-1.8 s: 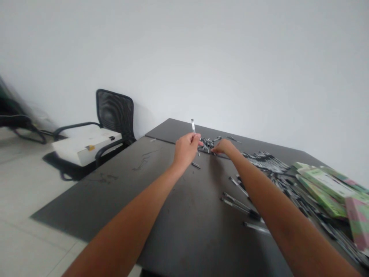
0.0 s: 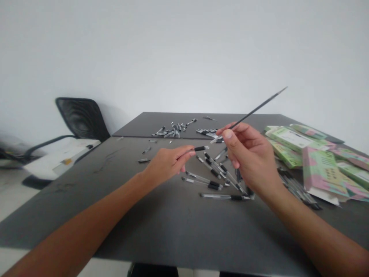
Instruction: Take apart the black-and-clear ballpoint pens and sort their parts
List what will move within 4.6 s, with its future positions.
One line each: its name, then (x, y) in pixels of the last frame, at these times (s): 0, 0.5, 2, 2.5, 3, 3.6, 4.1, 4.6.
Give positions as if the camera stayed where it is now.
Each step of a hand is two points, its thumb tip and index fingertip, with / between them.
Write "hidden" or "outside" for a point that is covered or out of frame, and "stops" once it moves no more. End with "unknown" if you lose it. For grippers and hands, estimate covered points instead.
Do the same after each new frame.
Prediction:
clear pen barrel with black grip: (193, 151) (194, 152) (194, 150) (182, 138) (177, 136) (155, 121) (154, 118) (158, 119)
thin black ink refill: (251, 112) (244, 118) (205, 138) (191, 126) (184, 124) (159, 107) (158, 103) (164, 105)
left hand: (193, 153)/(196, 151) (195, 155)/(195, 156) (195, 154)/(195, 158) (184, 142)/(186, 147) (180, 140)/(182, 143) (158, 123)/(161, 127) (153, 122)/(156, 122) (156, 124)/(159, 123)
right hand: (224, 130)/(222, 132) (219, 136)/(219, 136) (215, 138)/(214, 125) (239, 130)/(241, 136) (230, 142)/(233, 144) (198, 149)/(197, 144) (170, 145)/(171, 140) (170, 145)/(171, 140)

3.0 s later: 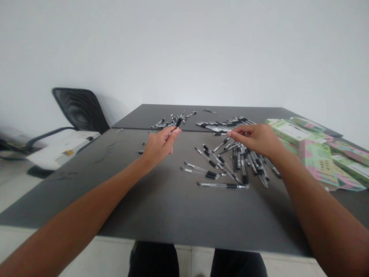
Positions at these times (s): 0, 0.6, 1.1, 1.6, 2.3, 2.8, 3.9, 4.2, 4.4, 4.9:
clear pen barrel with black grip: (175, 127) (154, 112) (152, 108) (157, 110) (170, 116) (197, 145) (205, 152) stops
thin black ink refill: (183, 115) (158, 97) (157, 94) (162, 96) (177, 102) (209, 131) hidden hidden hidden hidden
silver pen tip cone: hidden hidden hidden hidden (192, 128) (214, 128) (219, 131) stops
left hand: (178, 131)/(180, 134) (156, 114)/(160, 118) (152, 112)/(155, 113) (155, 114)/(158, 114) (168, 121)/(172, 121) (198, 148)/(199, 157) (206, 158)/(207, 166) stops
right hand: (228, 134)/(231, 136) (196, 140)/(196, 136) (169, 137)/(170, 133) (169, 137)/(170, 133) (189, 129)/(194, 134) (218, 131)/(214, 127) stops

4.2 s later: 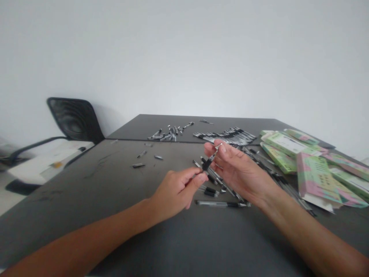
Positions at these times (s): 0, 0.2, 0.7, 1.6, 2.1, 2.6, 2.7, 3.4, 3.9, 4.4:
clear pen barrel with black grip: (204, 168) (204, 169) (204, 169) (204, 169) (204, 170) (206, 171) (206, 172) (207, 176) (208, 174) (207, 173)
silver pen tip cone: (218, 148) (217, 149) (217, 149) (211, 153) stops
left hand: (205, 175)/(206, 184) (205, 175)/(206, 184) (205, 175)/(205, 185) (206, 175)/(206, 187) (208, 176)/(206, 190) (209, 178)/(206, 193) (209, 179)/(207, 194) stops
right hand: (220, 146)/(213, 144) (218, 147)/(212, 144) (219, 149)/(212, 145) (217, 153)/(201, 146) (218, 149)/(200, 149) (213, 155)/(196, 157) (208, 159)/(199, 159) (207, 162)/(202, 159) (210, 158)/(201, 155) (210, 159)/(199, 158)

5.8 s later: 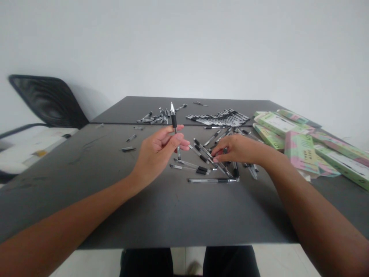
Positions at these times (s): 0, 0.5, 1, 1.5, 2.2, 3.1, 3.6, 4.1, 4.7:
clear pen barrel with black grip: (175, 129) (178, 133) (180, 134) (179, 133) (181, 136) (182, 138) (183, 140) (185, 142) (185, 142)
silver pen tip cone: (172, 108) (176, 113) (179, 115) (177, 114) (179, 118) (181, 120) (183, 122) (186, 124) (187, 125)
left hand: (186, 132)/(184, 127) (188, 137)/(187, 133) (191, 138)/(187, 133) (190, 138)/(181, 135) (191, 140)/(181, 140) (190, 144)/(182, 143) (189, 147)/(182, 144) (189, 148)/(183, 146) (191, 148)/(184, 146)
right hand: (214, 160)/(212, 157) (219, 160)/(216, 158) (234, 146)/(232, 143) (240, 133)/(238, 132) (238, 143)/(239, 141) (242, 152)/(236, 150) (233, 150)/(232, 145) (238, 148)/(232, 145) (247, 137)/(242, 134)

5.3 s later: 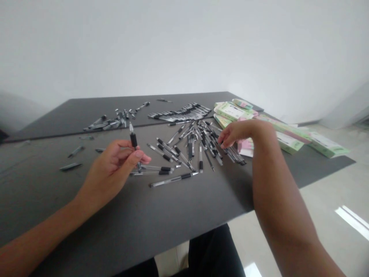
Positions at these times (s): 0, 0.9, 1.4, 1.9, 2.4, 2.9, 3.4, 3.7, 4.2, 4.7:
clear pen barrel with black grip: (135, 147) (135, 146) (136, 148) (146, 152) (152, 156) (152, 156) (150, 153) (148, 150) (140, 149) (138, 150)
silver pen tip cone: (131, 127) (131, 128) (133, 129) (149, 135) (159, 138) (159, 139) hidden hidden hidden hidden
clear pen cap with black clip: hidden hidden hidden (188, 112) (154, 122) (156, 123) (150, 128) stops
left hand: (145, 151)/(137, 150) (145, 151)/(138, 151) (144, 152)/(138, 150) (150, 157)/(147, 158) (154, 163)/(152, 162) (155, 164)/(154, 163) (153, 161)/(154, 159) (149, 158)/(152, 156) (145, 155)/(154, 153) (143, 155)/(151, 160)
right hand: (223, 150)/(220, 147) (212, 137)/(208, 134) (212, 139)/(211, 138) (185, 113)/(187, 117) (145, 118)/(161, 128) (149, 120)/(156, 128) (143, 135)/(148, 120) (150, 134)/(141, 117) (149, 139)/(141, 116) (142, 140)/(138, 117)

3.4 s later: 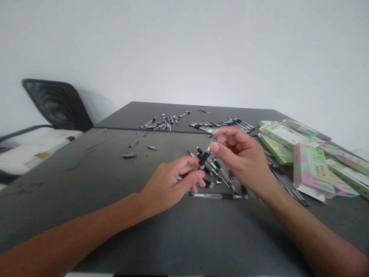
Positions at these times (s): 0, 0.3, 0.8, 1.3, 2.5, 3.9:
clear pen barrel with black grip: (201, 163) (199, 160) (195, 158) (195, 159) (203, 122) (205, 111)
clear pen cap with black clip: (213, 142) (210, 140) (207, 140) (207, 142) (196, 117) (197, 106)
left hand: (205, 173)/(202, 170) (201, 168)/(201, 167) (198, 164)/(203, 164) (197, 164)/(201, 170) (195, 163)/(195, 159) (195, 170)/(194, 171)
right hand: (207, 147)/(210, 133) (210, 146)/(206, 130) (208, 151)/(204, 128) (206, 152)/(202, 129) (202, 124)/(206, 128) (204, 112)/(206, 114)

